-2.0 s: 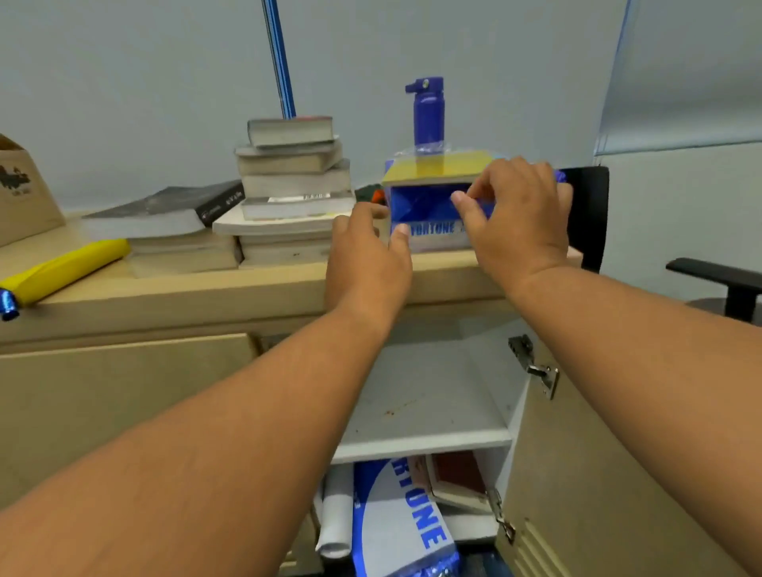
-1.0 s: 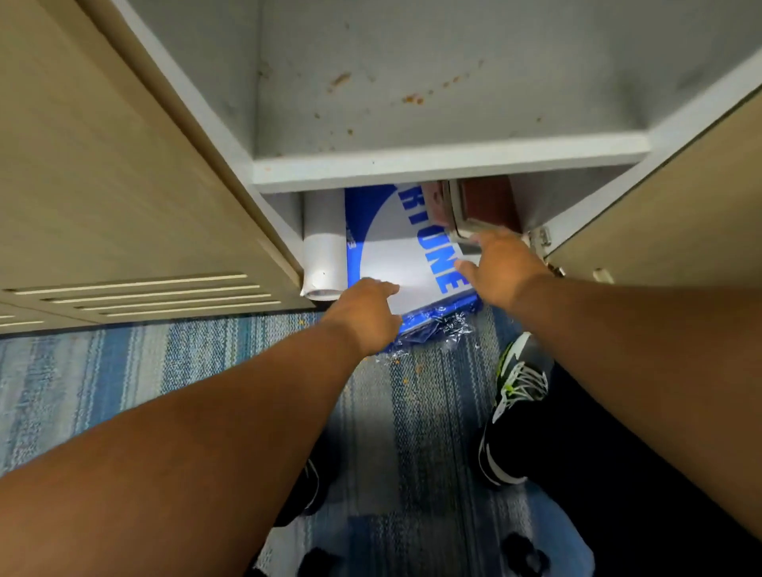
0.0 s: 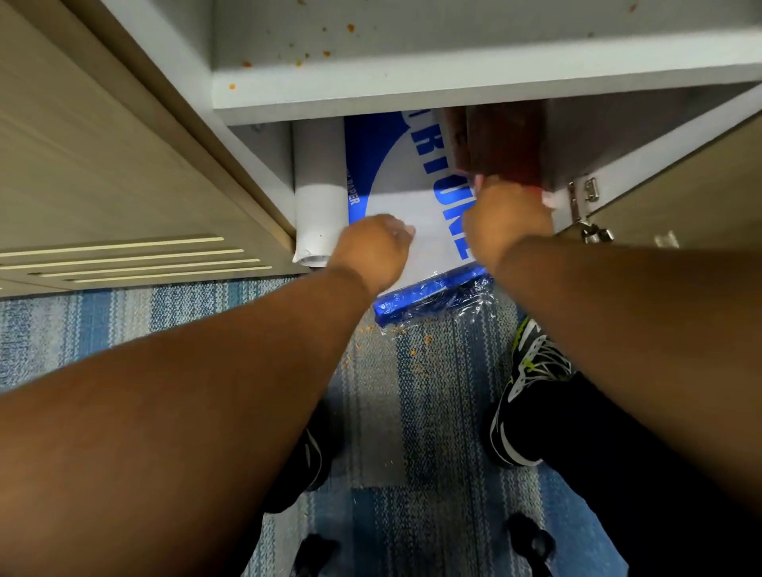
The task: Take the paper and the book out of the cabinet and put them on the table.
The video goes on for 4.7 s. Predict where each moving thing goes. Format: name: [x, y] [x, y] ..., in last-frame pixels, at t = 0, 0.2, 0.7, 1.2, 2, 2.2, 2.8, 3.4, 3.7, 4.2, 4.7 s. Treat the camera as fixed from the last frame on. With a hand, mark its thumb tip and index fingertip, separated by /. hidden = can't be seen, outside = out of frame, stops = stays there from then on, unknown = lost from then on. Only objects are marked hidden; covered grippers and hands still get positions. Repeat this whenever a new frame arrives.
red book: [506, 143] [477, 182] [451, 224] [541, 194] hidden hidden hidden hidden hidden hidden hidden
cream book with vegetable illustration: [537, 168] [537, 168] [537, 168] [537, 168] [537, 168] [537, 168] [537, 168] [537, 168] [537, 168] [537, 168] [509, 129]
left hand: [408, 225]/[399, 230] [428, 189]/[435, 219] [391, 265]/[404, 237] [336, 285]/[372, 219] unknown
right hand: [488, 204]/[492, 196] [446, 260]/[458, 235] [454, 271]/[471, 237] [623, 281]/[628, 207] unknown

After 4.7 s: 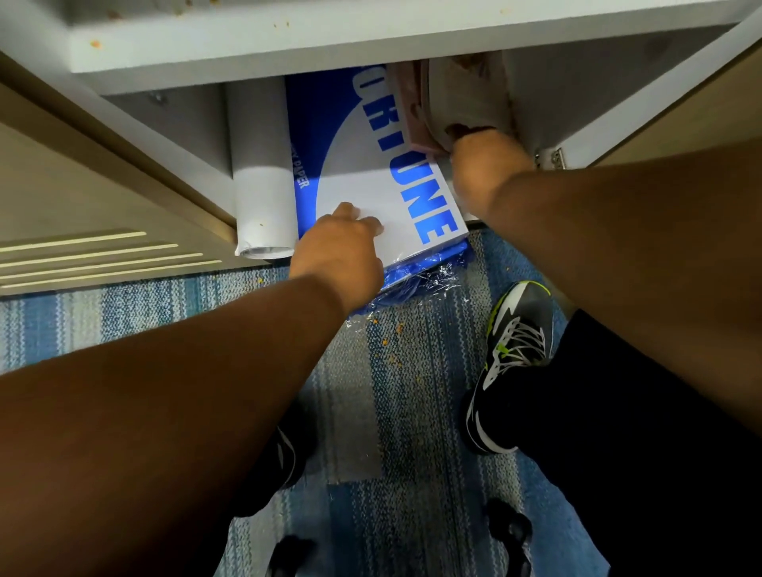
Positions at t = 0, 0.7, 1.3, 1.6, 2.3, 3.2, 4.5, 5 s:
cream book with vegetable illustration: [467, 98] [445, 128] [419, 187] [402, 231] hidden hidden hidden hidden
teal cookbook with food photos: [407, 107] [407, 107] [407, 107] [407, 107] [407, 107] [407, 107] [407, 107] [444, 108]
left hand: [363, 252]/[376, 216] [366, 147]/[372, 177] [361, 236]/[358, 237] [341, 282]/[340, 254] unknown
right hand: [443, 176]/[459, 157] [425, 213]/[423, 199] [456, 232]/[488, 198] [443, 271]/[462, 249] unknown

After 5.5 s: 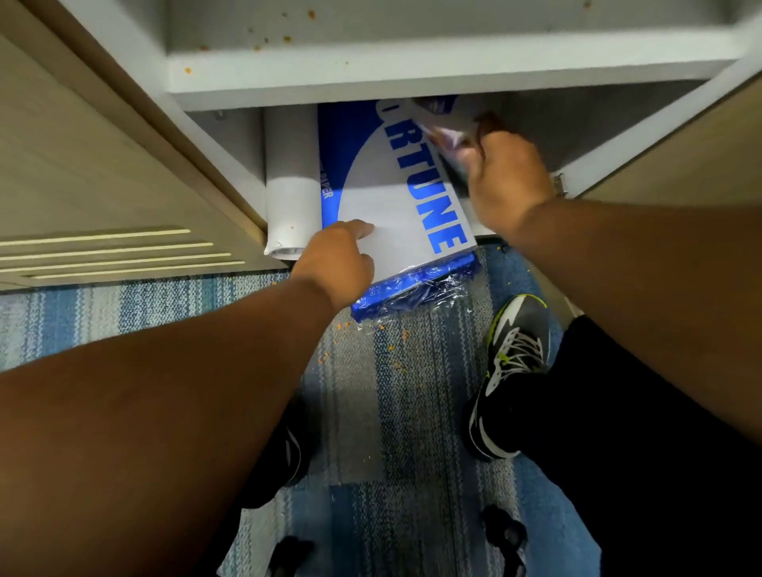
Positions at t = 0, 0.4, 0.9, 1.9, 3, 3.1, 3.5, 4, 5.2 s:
teal cookbook with food photos: [458, 137] [506, 245] [551, 287] hidden hidden hidden hidden hidden hidden
white paper roll: [293, 173] [293, 173] [293, 173] [293, 173] [293, 173] [293, 173] [293, 173] [325, 175] [358, 291]
left hand: [355, 254]/[366, 221] [401, 252]/[356, 205] [382, 308]/[381, 278] unknown
right hand: [470, 146]/[474, 150] [583, 133]/[574, 144] unknown

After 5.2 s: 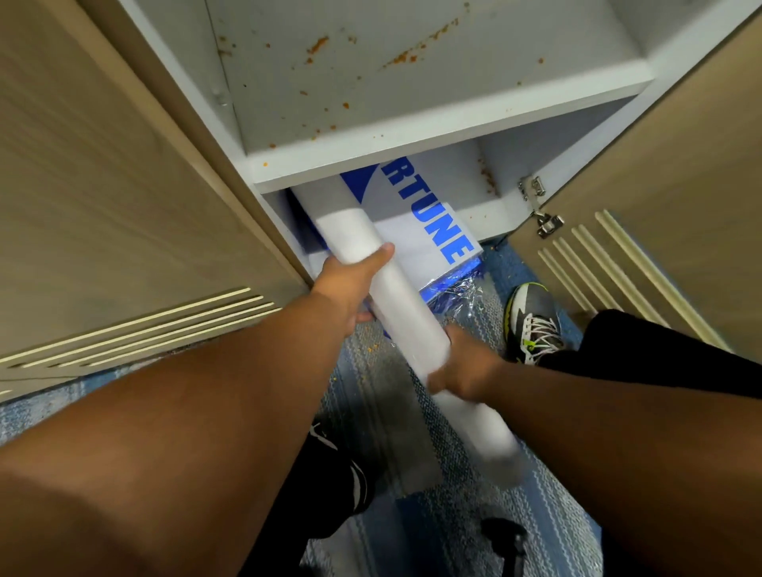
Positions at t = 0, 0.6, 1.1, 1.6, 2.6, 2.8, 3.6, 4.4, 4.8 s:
white paper roll: [399, 309] [452, 564] hidden hidden hidden hidden hidden hidden hidden
sealed Fortune copy paper ream: [411, 226] [411, 226] [411, 226] [411, 226] [411, 226] [411, 226] [411, 226] [411, 226] [395, 229]
left hand: [394, 244]/[366, 256] [433, 424]/[418, 385] [580, 441]/[510, 224] unknown
right hand: [426, 391]/[437, 343] [425, 489]/[434, 405] [408, 471]/[443, 336] unknown

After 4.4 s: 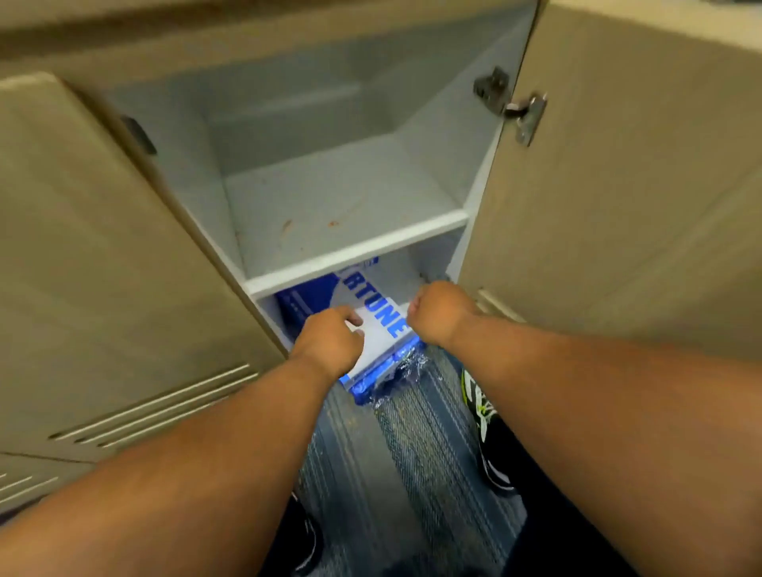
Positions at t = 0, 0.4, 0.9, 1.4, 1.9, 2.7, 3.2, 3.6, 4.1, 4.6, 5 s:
sealed Fortune copy paper ream: [361, 312] [355, 315] [349, 318] [343, 317] [379, 349] [390, 46] hidden hidden hidden hidden hidden
left hand: [357, 329]/[362, 326] [358, 354]/[336, 347] [348, 348]/[342, 366] [329, 343]/[330, 351] [346, 422]/[334, 407] [323, 321]/[261, 250] unknown
right hand: [423, 312]/[421, 319] [406, 331]/[409, 323] [386, 313]/[405, 320] [382, 313]/[388, 320] [413, 383]/[418, 375] [488, 228]/[487, 127] unknown

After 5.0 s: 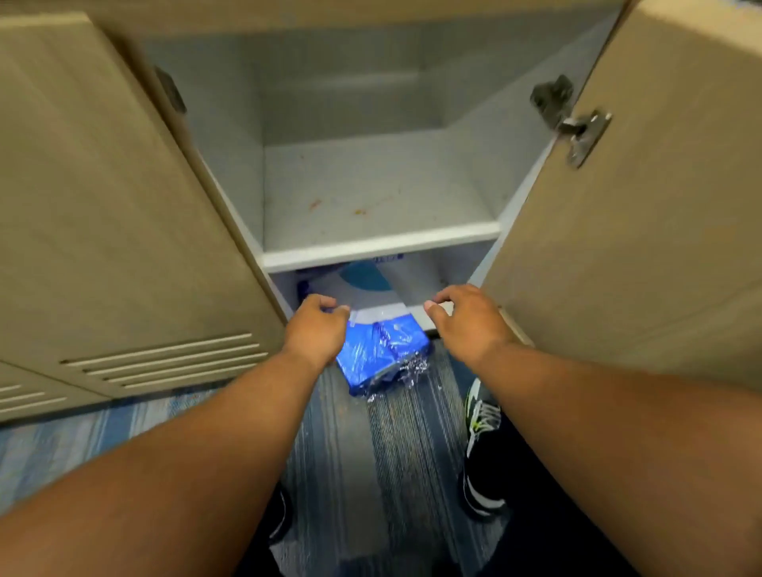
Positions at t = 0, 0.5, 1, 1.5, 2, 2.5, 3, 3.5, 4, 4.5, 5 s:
opened Fortune copy paper ream: [371, 321] [371, 321] [357, 312] [368, 319] [370, 304] [375, 311] [364, 222] hidden hidden hidden hidden
left hand: [345, 305]/[339, 302] [349, 356]/[343, 365] [357, 350]/[352, 356] [310, 342]/[326, 313] [331, 331]/[322, 301] [320, 338]/[319, 298] unknown
right hand: [428, 304]/[433, 303] [414, 342]/[427, 344] [403, 321]/[424, 330] [408, 294]/[402, 297] [407, 312]/[409, 278] [428, 319]/[427, 270] unknown

